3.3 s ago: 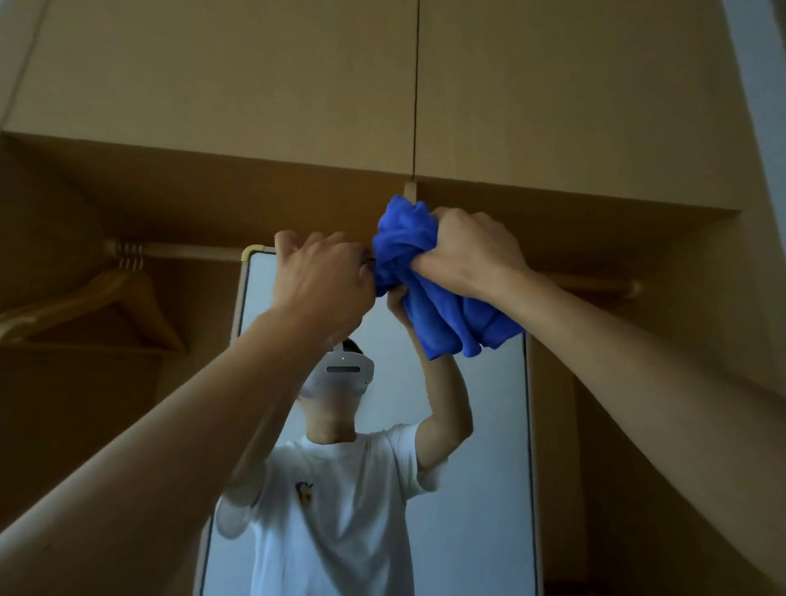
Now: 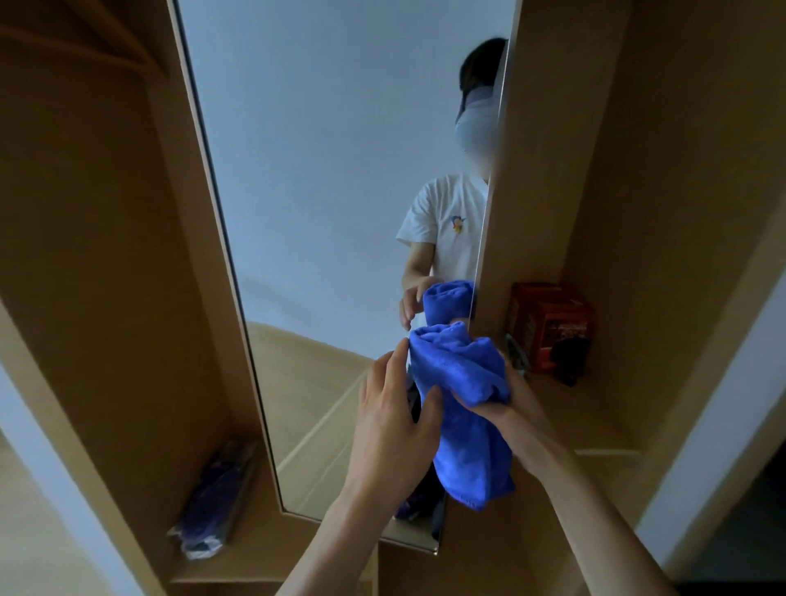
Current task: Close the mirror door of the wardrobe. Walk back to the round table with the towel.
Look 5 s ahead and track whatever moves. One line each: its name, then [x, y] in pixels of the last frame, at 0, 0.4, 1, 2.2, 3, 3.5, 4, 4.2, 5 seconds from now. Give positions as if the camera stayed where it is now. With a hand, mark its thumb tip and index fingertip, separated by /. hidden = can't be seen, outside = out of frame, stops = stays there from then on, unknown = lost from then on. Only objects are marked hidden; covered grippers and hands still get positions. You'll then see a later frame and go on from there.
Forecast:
blue towel: [464, 406] [445, 448] [351, 480] [336, 389] [349, 357] [343, 350] [362, 468] [396, 552] hidden
wardrobe mirror door: [350, 234] [355, 243] [300, 249] [321, 224] [338, 217] [332, 209] [331, 243] [331, 243] hidden
right hand: [450, 402]/[449, 352] [433, 447]/[447, 403] [353, 467]/[347, 425] [337, 382]/[332, 349] [356, 342]/[345, 337] [333, 340]/[343, 330] [370, 412]/[377, 418] [427, 478]/[423, 489] unknown

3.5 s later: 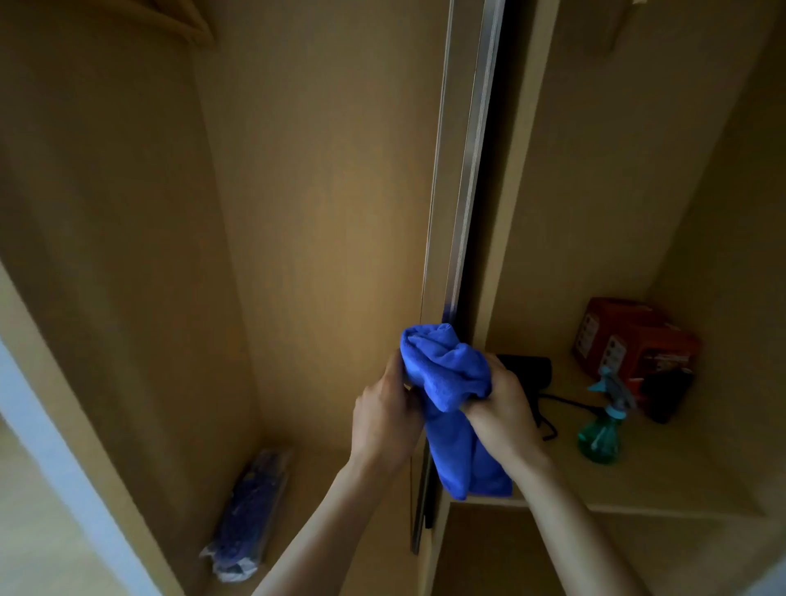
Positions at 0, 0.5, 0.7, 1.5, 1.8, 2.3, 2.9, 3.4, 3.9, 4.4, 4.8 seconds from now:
blue towel: [452, 403] [503, 587] outside hidden hidden hidden hidden hidden hidden hidden hidden
wardrobe mirror door: [450, 221] [444, 265] [444, 265] hidden hidden hidden hidden hidden hidden hidden hidden
left hand: [412, 389]/[417, 361] [502, 537]/[488, 487] outside/[556, 595] unknown
right hand: [439, 389]/[450, 376] [510, 507]/[506, 504] outside unknown

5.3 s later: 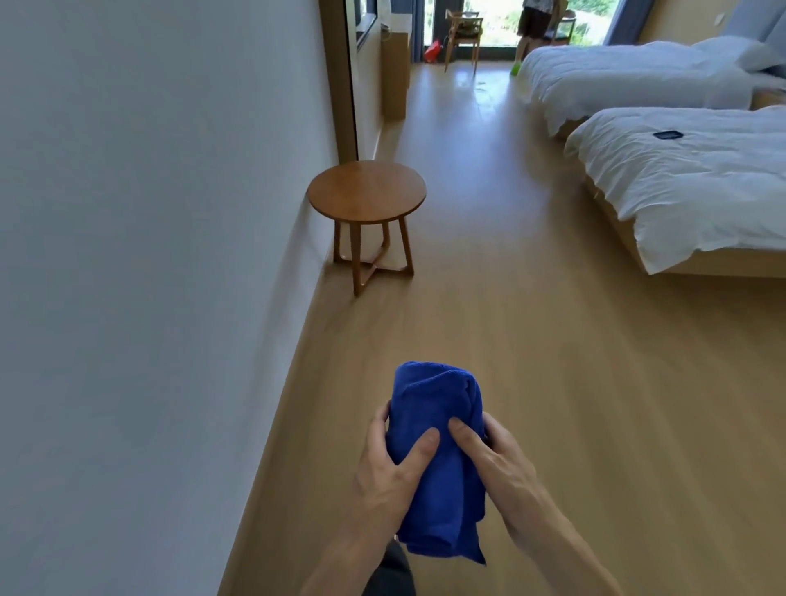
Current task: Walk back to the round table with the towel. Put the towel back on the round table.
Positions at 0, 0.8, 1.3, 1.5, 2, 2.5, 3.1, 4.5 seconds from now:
blue towel: [437, 460] [427, 262] [450, 192] [445, 177] [436, 134] [434, 124] [416, 118] [395, 141]
left hand: [438, 430]/[398, 397] [424, 243]/[405, 239] [447, 172]/[424, 181] [444, 158]/[422, 171] [432, 124]/[418, 128] [429, 117]/[414, 124] [411, 105]/[395, 125] [381, 148]/[383, 153]
right hand: [450, 418]/[442, 421] [435, 238]/[430, 247] [453, 172]/[448, 181] [449, 159]/[444, 168] [439, 118]/[435, 125] [433, 110]/[431, 118] [410, 109]/[411, 115] [389, 136]/[383, 140]

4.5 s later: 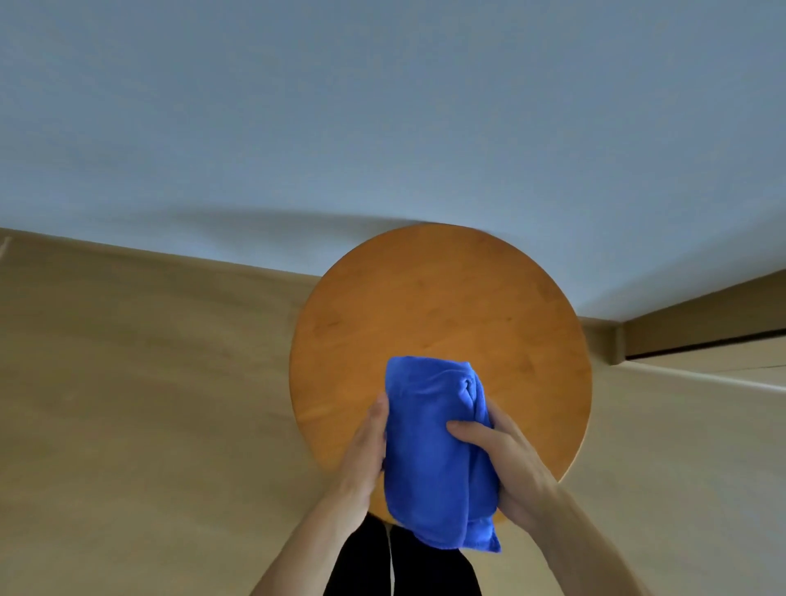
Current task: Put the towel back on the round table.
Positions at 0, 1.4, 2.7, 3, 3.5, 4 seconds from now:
blue towel: [438, 452] [424, 390] [425, 388] [425, 390] [432, 378] [435, 360]
left hand: [386, 389]/[413, 399] [417, 382]/[393, 340] [433, 396]/[406, 353] [434, 400]/[407, 358] [426, 387]/[405, 351] [436, 373]/[407, 325]
right hand: [448, 428]/[439, 400] [458, 356]/[460, 346] [470, 350]/[478, 350] [454, 375]/[467, 368] [453, 383]/[463, 359] [453, 366]/[472, 338]

